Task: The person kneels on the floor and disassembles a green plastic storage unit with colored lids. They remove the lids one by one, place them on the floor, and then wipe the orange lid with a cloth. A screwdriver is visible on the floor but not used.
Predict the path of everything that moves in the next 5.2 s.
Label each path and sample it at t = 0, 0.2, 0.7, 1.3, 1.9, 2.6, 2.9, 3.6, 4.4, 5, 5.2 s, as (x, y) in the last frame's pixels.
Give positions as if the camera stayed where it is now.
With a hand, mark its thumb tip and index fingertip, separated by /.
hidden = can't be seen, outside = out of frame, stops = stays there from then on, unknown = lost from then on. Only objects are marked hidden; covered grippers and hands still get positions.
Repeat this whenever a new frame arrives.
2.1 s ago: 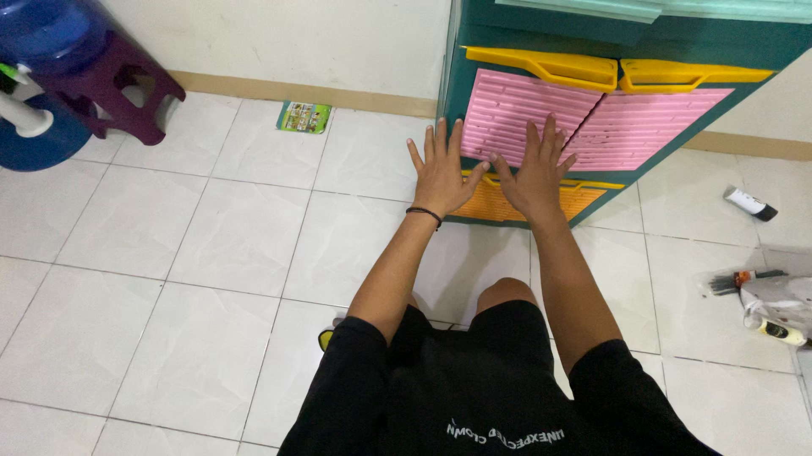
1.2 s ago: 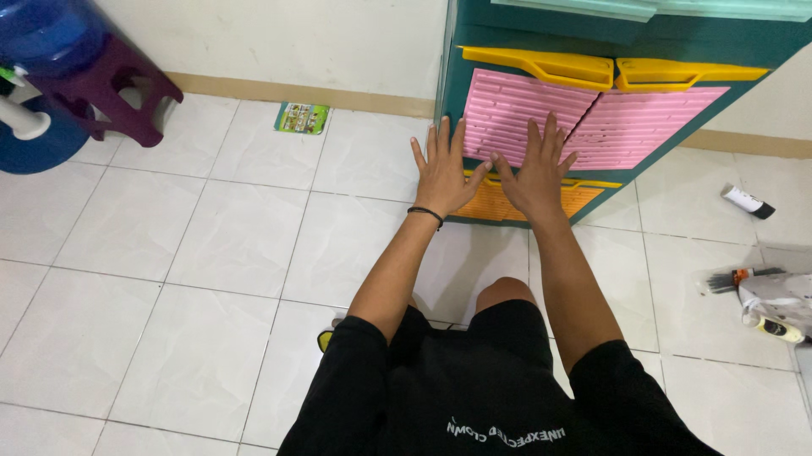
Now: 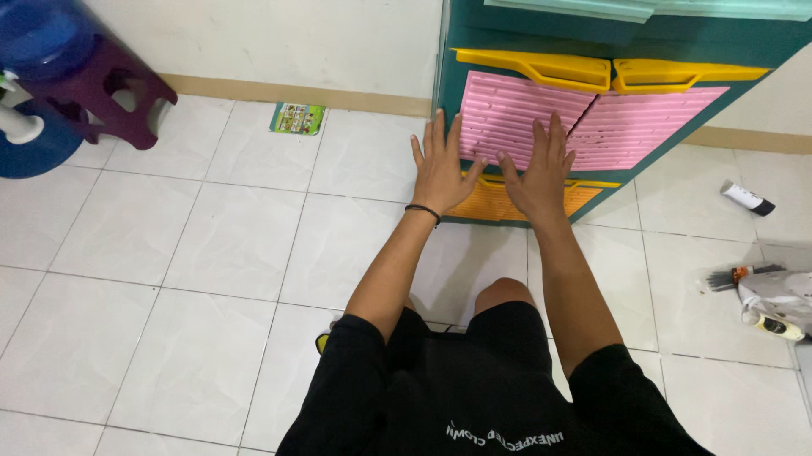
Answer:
green plastic storage cabinet: (593, 91) (593, 91) (601, 77) (601, 82) (601, 81) (575, 89) (574, 96) (578, 102) (589, 77) (575, 100) (575, 104)
left hand: (486, 161)/(456, 116) (483, 132)/(446, 84) (477, 72)/(437, 30) (461, 85)/(428, 43) (466, 106)/(431, 62) (527, 179)/(462, 130) (541, 192)/(477, 144) (434, 45)/(412, 28) (421, 18)/(415, 17) (430, 48)/(415, 42) (437, 61)/(421, 53)
right hand: (502, 156)/(537, 122) (526, 141)/(558, 113) (602, 124)/(663, 108) (716, 126)/(753, 124) (726, 133)/(735, 124) (769, 125)/(759, 104) (733, 168)/(723, 138) (498, 175)/(599, 178) (516, 201)/(605, 208) (587, 192)/(686, 173) (612, 189)/(701, 166)

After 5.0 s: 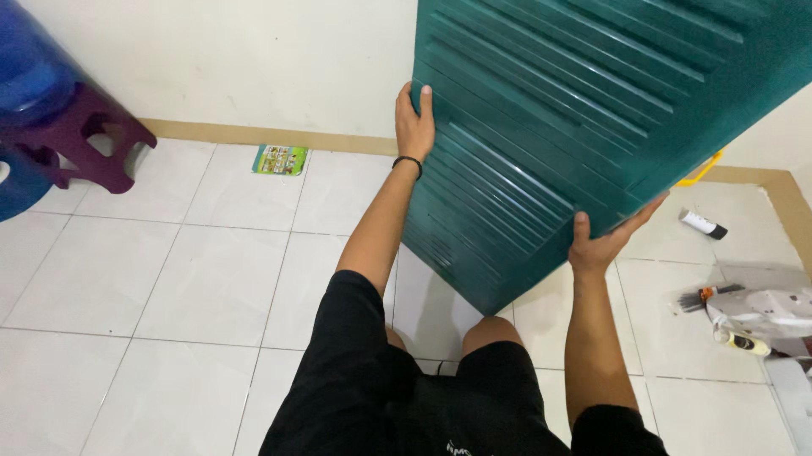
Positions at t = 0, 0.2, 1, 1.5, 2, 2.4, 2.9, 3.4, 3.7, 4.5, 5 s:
green plastic storage cabinet: (558, 133) (558, 137) (563, 146) (548, 144) (504, 143) (462, 143) (404, 147) (354, 159) (339, 159) (379, 179) (397, 189)
left hand: (426, 89)/(410, 83) (433, 100)/(417, 93) (439, 145)/(418, 129) (424, 158)/(403, 134) (377, 157)/(356, 139) (331, 160)/(314, 145) (280, 177)/(268, 163) (235, 177)/(213, 165) (206, 189)/(180, 174) (269, 234)/(245, 239) (297, 259)/(303, 264)
right hand: (577, 215)/(663, 196) (599, 212)/(673, 190) (633, 210)/(687, 183) (625, 219)/(690, 192) (588, 197)/(650, 162) (539, 182)/(605, 136) (472, 166)/(547, 100) (421, 183)/(466, 114) (474, 232)/(495, 168) (492, 259)/(519, 194) (504, 262)/(519, 203)

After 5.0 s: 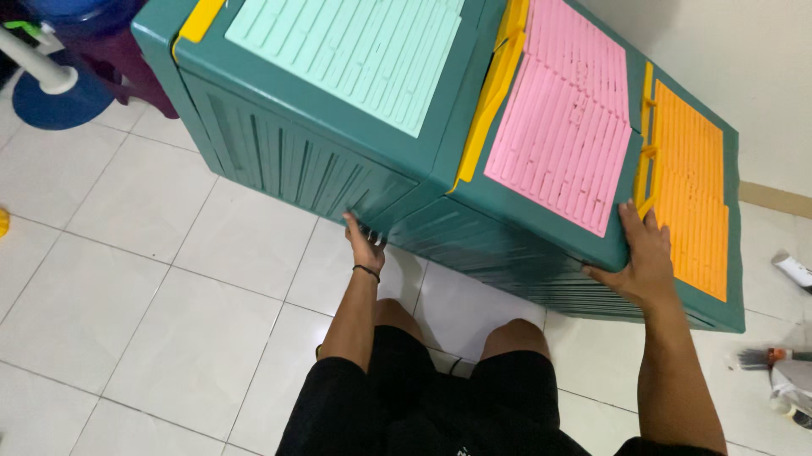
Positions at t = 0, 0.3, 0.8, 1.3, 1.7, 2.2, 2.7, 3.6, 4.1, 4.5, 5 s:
green plastic storage cabinet: (469, 158) (487, 155) (503, 148) (506, 164) (512, 166) (518, 158) (527, 164) (530, 166) (527, 164) (452, 178) (452, 178)
left hand: (346, 217)/(352, 221) (360, 227)/(370, 228) (362, 236)/(392, 230) (372, 245)/(402, 237) (374, 245)/(404, 238) (389, 237)/(395, 245) (366, 186)/(344, 158) (333, 157)/(295, 140) (329, 182)/(297, 165) (285, 243)/(272, 237) (313, 328)/(297, 307)
right hand: (585, 271)/(625, 205) (581, 271)/(614, 204) (574, 266)/(599, 200) (579, 273)/(598, 206) (579, 276)/(599, 212) (579, 272)/(600, 207) (568, 238)/(601, 207) (511, 222)/(532, 190) (536, 220)/(547, 207) (561, 226)/(562, 213) (559, 217)/(557, 213)

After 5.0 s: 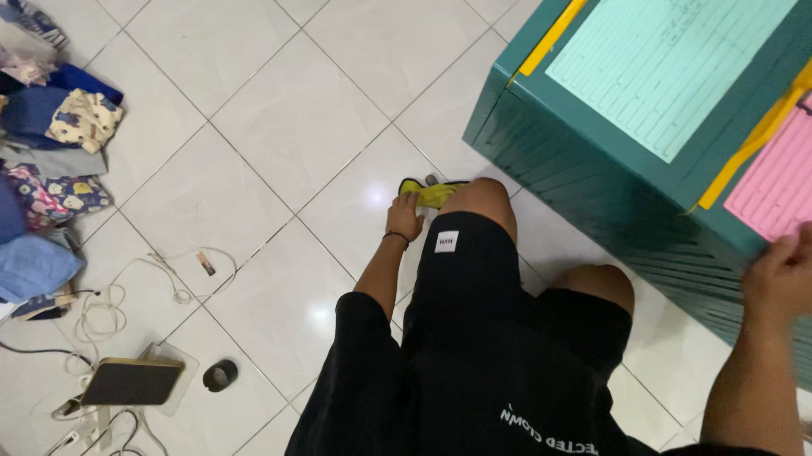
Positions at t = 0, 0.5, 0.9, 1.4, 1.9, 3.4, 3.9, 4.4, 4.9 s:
yellow cloth: (434, 194) (434, 194) (434, 194) (428, 196) (395, 193) (359, 143) stops
gray-green handled screwdriver: (431, 180) (431, 180) (431, 180) (431, 180) (434, 194) (550, 206) (717, 218) (746, 204) (746, 208)
left hand: (423, 216)/(418, 190) (378, 169)/(370, 152) (419, 187)/(416, 164) (434, 225)/(425, 189) (388, 195)/(388, 181) (453, 123)/(449, 101) (443, 212)/(420, 191) (411, 161)/(412, 148) (443, 98)/(432, 90)
right hand: (787, 248)/(782, 241) (536, 214)/(546, 203) (448, 177)/(451, 165) (448, 201)/(450, 186) (426, 193)/(436, 180) (533, 224)/(546, 210) (678, 221)/(692, 219) (707, 201)/(728, 201) (714, 208)/(733, 205)

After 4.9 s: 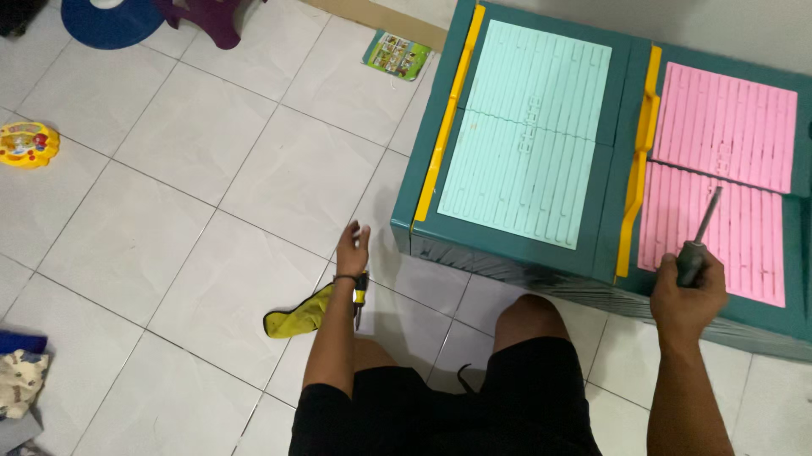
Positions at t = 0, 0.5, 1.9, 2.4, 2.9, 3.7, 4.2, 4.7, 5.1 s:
gray-green handled screwdriver: (697, 246) (737, 267) (529, 351) (472, 360) (466, 363) (480, 354) (473, 354) (533, 400) (477, 359)
left hand: (368, 226)/(356, 219) (403, 205)/(385, 174) (455, 281)/(433, 242) (450, 281)/(431, 242) (449, 282)/(430, 242) (449, 284)/(432, 242) (448, 281)/(430, 240) (467, 323)/(447, 275) (487, 378)/(490, 362)
right hand: (669, 259)/(685, 251) (718, 276)/(740, 270) (521, 380)/(526, 359) (463, 387)/(470, 356) (454, 388)/(466, 355) (469, 375)/(472, 341) (462, 379)/(472, 340) (515, 423)/(523, 402) (474, 398)/(478, 372)

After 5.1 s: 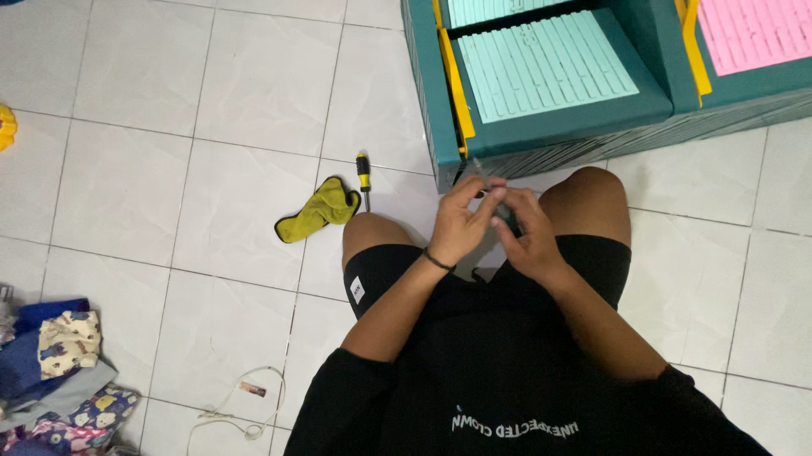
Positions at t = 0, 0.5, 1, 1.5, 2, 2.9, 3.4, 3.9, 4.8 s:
mint door panel with yellow handle: (548, 73) (548, 73) (548, 73) (529, 86) (529, 91) (546, 74) (567, 71) (472, 38) (212, 240)
gray-green handled screwdriver: (495, 196) (472, 222) (435, 240) stops
left hand: (505, 195)/(506, 184) (471, 227)/(468, 228) (469, 227)/(471, 221) (470, 86)/(468, 85) (467, 84)/(469, 84) (472, 68)/(470, 43) (465, 89)/(453, 63) (364, 89)/(341, 63) (221, 282)/(229, 280)
right hand: (496, 222)/(496, 194) (548, 202)/(548, 187) (566, 178)/(569, 164) (528, 89)/(532, 75) (560, 67)/(569, 53) (601, 63)/(619, 48) (653, 56)/(667, 38) outside (312, 185)/(305, 172)

